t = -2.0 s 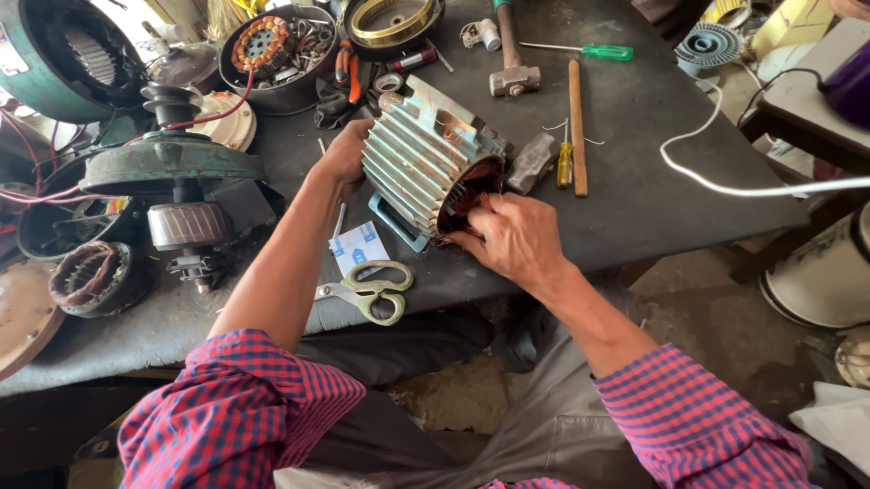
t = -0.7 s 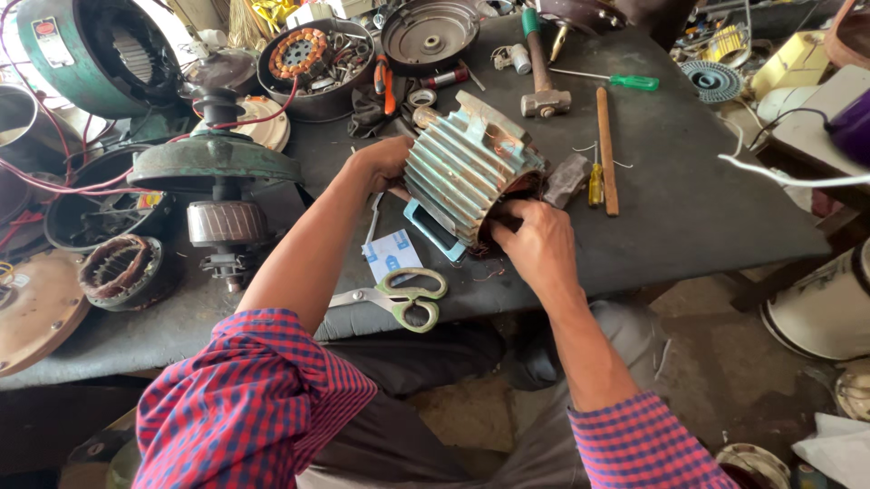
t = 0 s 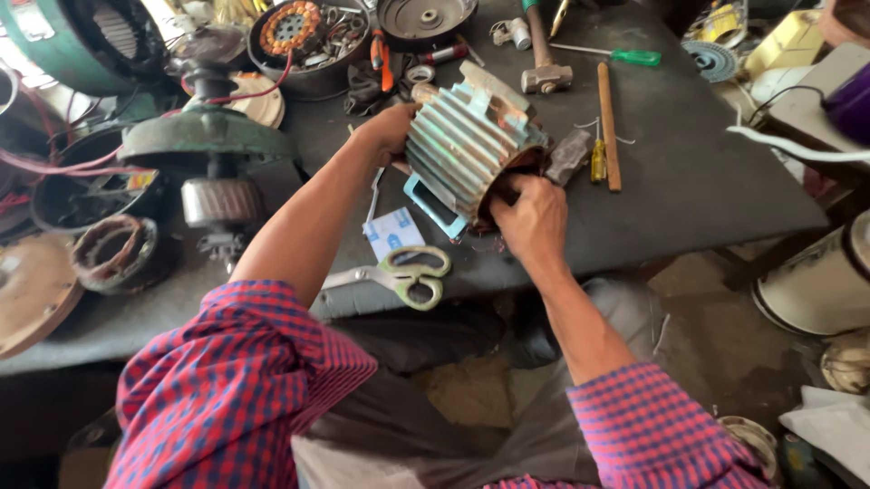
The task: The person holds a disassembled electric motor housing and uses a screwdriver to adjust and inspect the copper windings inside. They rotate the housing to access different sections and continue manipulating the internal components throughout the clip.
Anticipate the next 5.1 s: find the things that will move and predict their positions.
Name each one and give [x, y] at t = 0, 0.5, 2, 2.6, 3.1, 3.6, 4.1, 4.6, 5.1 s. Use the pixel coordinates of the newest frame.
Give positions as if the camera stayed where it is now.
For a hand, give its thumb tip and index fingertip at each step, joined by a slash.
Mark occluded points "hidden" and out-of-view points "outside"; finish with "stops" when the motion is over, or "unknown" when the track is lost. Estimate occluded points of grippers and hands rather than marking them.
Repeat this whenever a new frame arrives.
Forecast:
left hand: [436, 126]/[450, 112] [426, 120]/[437, 106] [442, 124]/[450, 117] [430, 120]/[442, 101] [427, 133]/[437, 123] [428, 130]/[436, 112] [438, 130]/[447, 126] [436, 119]/[442, 97] [423, 126]/[433, 113]
right hand: [495, 195]/[502, 185] [492, 233]/[511, 202] [497, 198]/[502, 188] [497, 197]/[506, 185] [487, 227]/[517, 221] [505, 199]/[512, 186] [499, 199]/[505, 188] [507, 190]/[512, 183] [485, 236]/[502, 192]

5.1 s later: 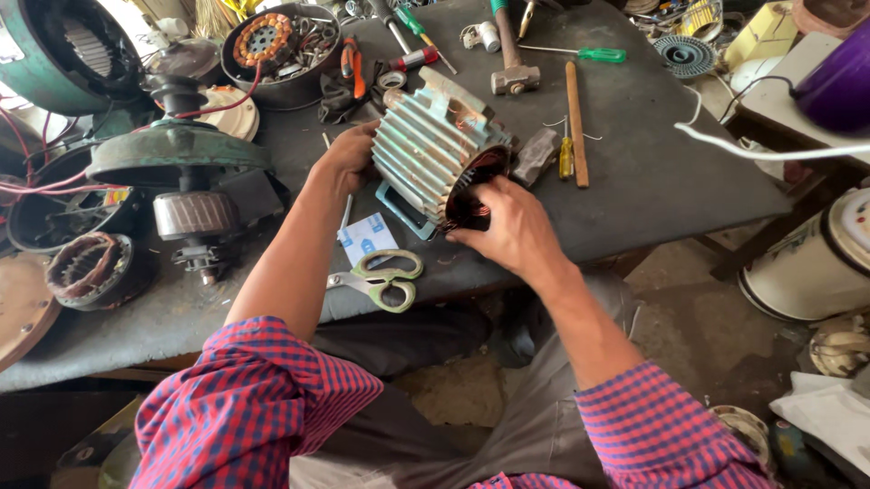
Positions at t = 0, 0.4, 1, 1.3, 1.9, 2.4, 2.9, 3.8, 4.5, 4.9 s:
left hand: [396, 134]/[406, 120] [396, 139]/[401, 128] [398, 136]/[407, 120] [404, 136]/[412, 118] [399, 128]/[410, 106] [377, 132]/[393, 129] [390, 134]/[399, 117] [397, 127]/[410, 98] [382, 103]/[386, 97] [456, 105]/[418, 19]
right hand: [455, 237]/[470, 194] [452, 228]/[469, 212] [459, 198]/[473, 193] [464, 201]/[474, 193] [463, 197]/[470, 185] [437, 233]/[458, 204] [438, 228]/[467, 185] [443, 229]/[466, 195] [440, 231]/[464, 190] [457, 231]/[464, 197]

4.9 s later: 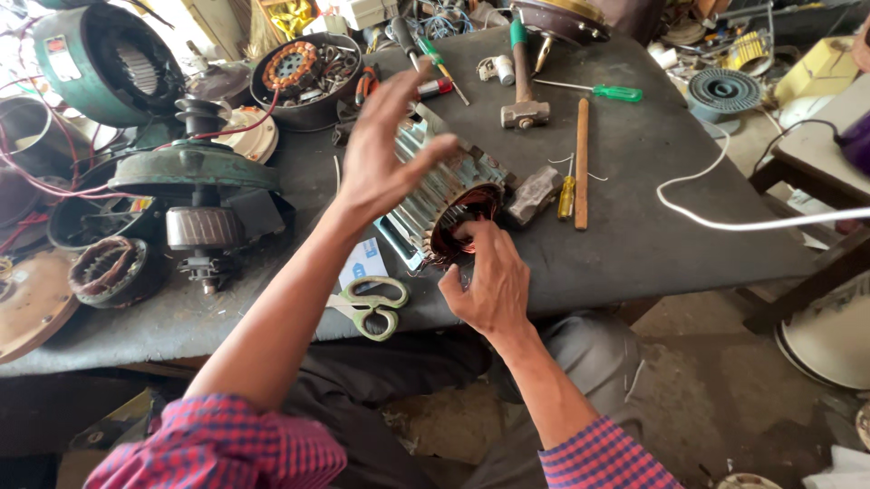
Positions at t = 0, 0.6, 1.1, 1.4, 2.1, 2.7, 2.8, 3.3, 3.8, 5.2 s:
finned motor housing with copper windings: [442, 194] [439, 197] [384, 204] [391, 195] [377, 185] [397, 190] [404, 196] [395, 198] [404, 197] [415, 184]
sledgehammer with grey head and wooden handle: [534, 194] [534, 194] [534, 194] [534, 194] [534, 194] [534, 194] [534, 194] [525, 194] [468, 226] hidden
left hand: [453, 143]/[422, 62] [465, 158]/[453, 82] [330, 199]/[279, 115] [334, 163]/[274, 78] [310, 146]/[245, 79] [353, 145]/[289, 57] [362, 155]/[300, 63] [347, 168]/[281, 85] [359, 161]/[302, 77] [402, 126]/[390, 83]
right hand: [453, 264]/[461, 232] [483, 243]/[491, 213] [466, 247]/[473, 220] [474, 241]/[481, 216] [460, 251]/[463, 226] [486, 244]/[487, 226] [491, 225]/[499, 193] [499, 181]/[498, 165] [471, 164]/[467, 157] [488, 152]/[478, 130]

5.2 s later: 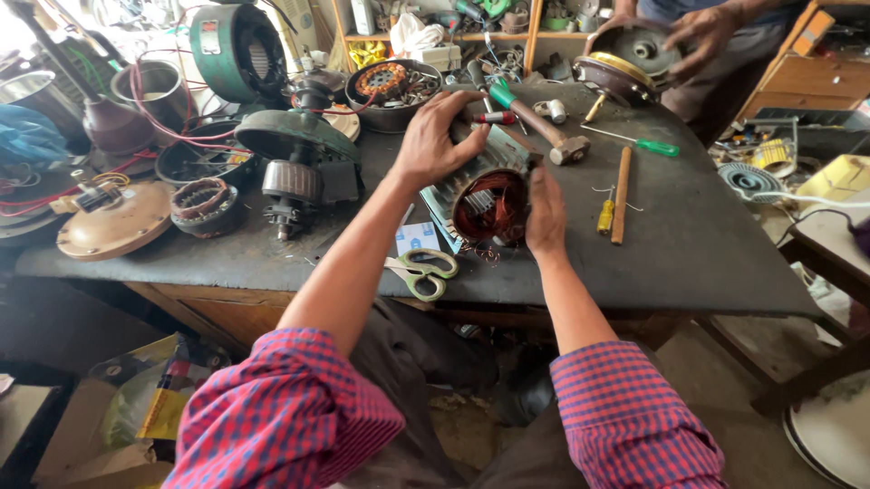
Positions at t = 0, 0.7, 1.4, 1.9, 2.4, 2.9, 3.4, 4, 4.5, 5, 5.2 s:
finned motor housing with copper windings: [476, 187] [466, 172] [469, 175] [473, 180] [455, 187] [449, 187] [448, 185] [446, 187] [449, 185] stops
left hand: [483, 132]/[480, 98] [456, 106]/[452, 81] [457, 109]/[453, 85] [447, 108]/[452, 81] [414, 174]/[422, 176] [424, 182]/[433, 195] [423, 197]/[432, 197] [422, 188]/[427, 193] [424, 198]/[433, 201] [433, 186]/[428, 186] [431, 195]/[439, 194]
right hand: [543, 172]/[534, 158] [514, 184]/[513, 152] [517, 182]/[513, 152] [516, 182]/[516, 154] [510, 191]/[511, 163] [502, 191]/[509, 164] [500, 190]/[507, 163] [492, 192]/[503, 165] [493, 191]/[505, 164] [497, 192]/[512, 165] [498, 205]/[515, 167]

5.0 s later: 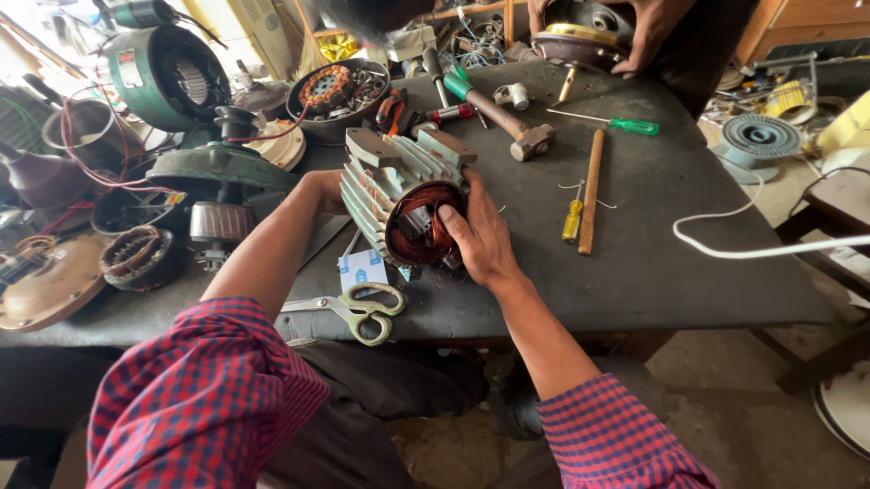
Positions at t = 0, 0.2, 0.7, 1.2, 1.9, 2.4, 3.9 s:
left hand: [394, 197]/[388, 197] [391, 208]/[401, 205] [397, 207]/[408, 203] [402, 203]/[414, 198] [409, 187]/[419, 186] [405, 178]/[416, 182] [349, 202]/[357, 203]
right hand: [447, 207]/[470, 168] [447, 223]/[473, 170] [440, 235]/[478, 167] [440, 247]/[494, 188] [445, 236]/[454, 233] [464, 213]/[460, 209] [420, 256]/[420, 230]

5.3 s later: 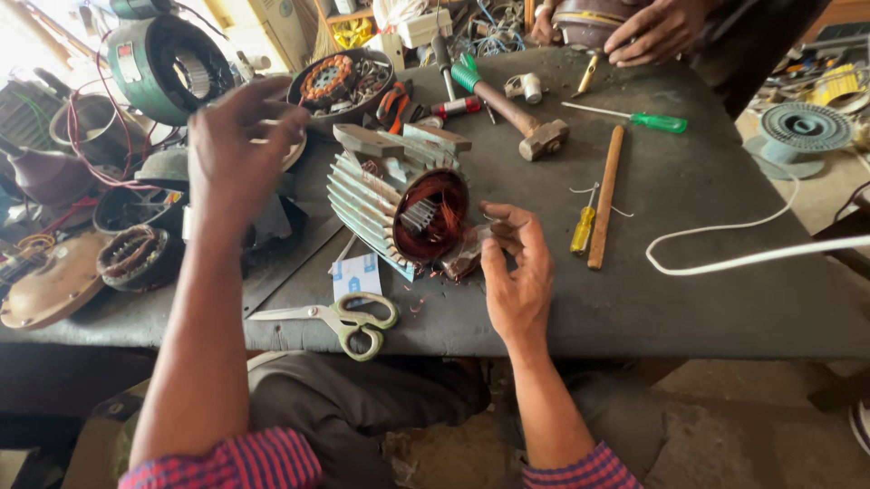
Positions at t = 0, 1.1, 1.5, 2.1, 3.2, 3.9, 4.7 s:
finned motor housing with copper windings: [400, 196] [400, 196] [400, 196] [400, 196] [400, 196] [427, 185] [437, 190]
sledgehammer with grey head and wooden handle: [468, 251] [468, 251] [468, 251] [468, 251] [468, 251] [469, 245] [519, 229]
left hand: [300, 120]/[287, 82] [384, 139]/[381, 112] [461, 217]/[442, 213] [504, 351]/[515, 308] [372, 193]/[339, 133] [429, 213]/[365, 109] [443, 228]/[408, 117]
right hand: [485, 239]/[489, 210] [489, 192]/[489, 180] [505, 191]/[501, 180] [518, 211]/[512, 201] [562, 160]/[540, 144] [500, 263]/[490, 200] [550, 248]/[543, 197]

